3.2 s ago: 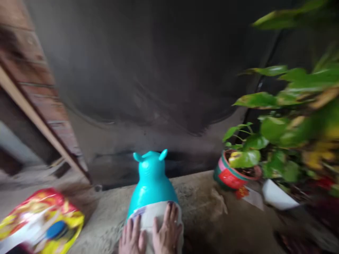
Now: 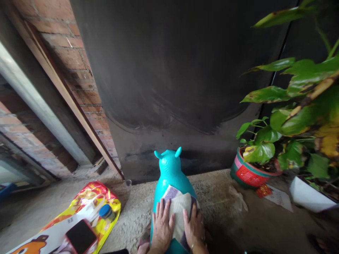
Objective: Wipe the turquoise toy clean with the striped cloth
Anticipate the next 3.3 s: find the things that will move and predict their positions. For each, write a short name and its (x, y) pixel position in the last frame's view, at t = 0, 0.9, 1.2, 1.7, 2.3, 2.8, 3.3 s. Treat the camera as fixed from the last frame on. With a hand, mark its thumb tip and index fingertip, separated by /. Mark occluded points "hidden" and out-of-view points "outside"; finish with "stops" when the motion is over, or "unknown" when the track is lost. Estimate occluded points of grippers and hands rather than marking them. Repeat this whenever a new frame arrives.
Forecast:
white and purple striped cloth: (179, 212) (177, 224) (176, 218) (175, 207) (168, 205) (177, 225) (174, 225)
left hand: (169, 214)/(168, 201) (164, 240)/(162, 222) (164, 228)/(161, 214) (162, 207)/(157, 199) (172, 212)/(178, 201) (172, 231)/(172, 230) (169, 227)/(169, 231)
right hand: (186, 210)/(195, 205) (184, 228)/(195, 219) (180, 214)/(190, 203) (186, 184)/(188, 178) (176, 209)/(172, 212) (185, 219)/(177, 217) (187, 215)/(184, 220)

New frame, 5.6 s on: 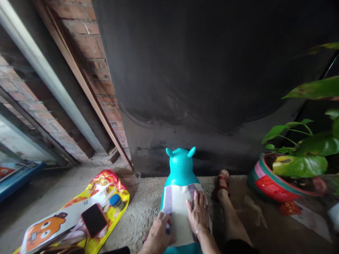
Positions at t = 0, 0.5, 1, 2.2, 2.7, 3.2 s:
white and purple striped cloth: (181, 212) (185, 216) (184, 218) (180, 198) (180, 199) (178, 208)
left hand: (168, 238)/(170, 226) (187, 237)/(177, 213) (184, 231)/(175, 211) (175, 197)/(169, 188) (173, 203)/(168, 192) (172, 212)/(167, 201)

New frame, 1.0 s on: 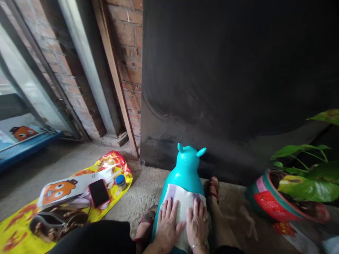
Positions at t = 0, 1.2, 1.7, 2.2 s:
white and purple striped cloth: (183, 210) (182, 192) (182, 192) (179, 200)
left hand: (181, 221)/(176, 202) (177, 189)/(172, 180) (175, 194)/(171, 183) (172, 202)/(168, 191)

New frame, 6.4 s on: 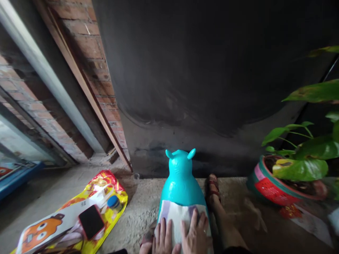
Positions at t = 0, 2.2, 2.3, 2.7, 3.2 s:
white and purple striped cloth: (180, 223) (185, 210) (185, 208) (182, 200) (183, 217)
left hand: (176, 241)/(169, 222) (177, 220)/(178, 205) (177, 219)/(178, 205) (177, 216)/(176, 202) (173, 230)/(171, 215)

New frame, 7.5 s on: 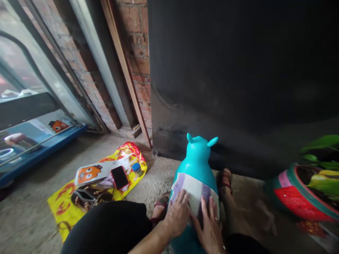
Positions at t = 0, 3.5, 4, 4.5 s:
white and purple striped cloth: (194, 197) (187, 193) (188, 192) (190, 199)
right hand: (196, 213)/(201, 197) (190, 196)/(184, 183) (194, 203)/(189, 188) (189, 196)/(198, 186)

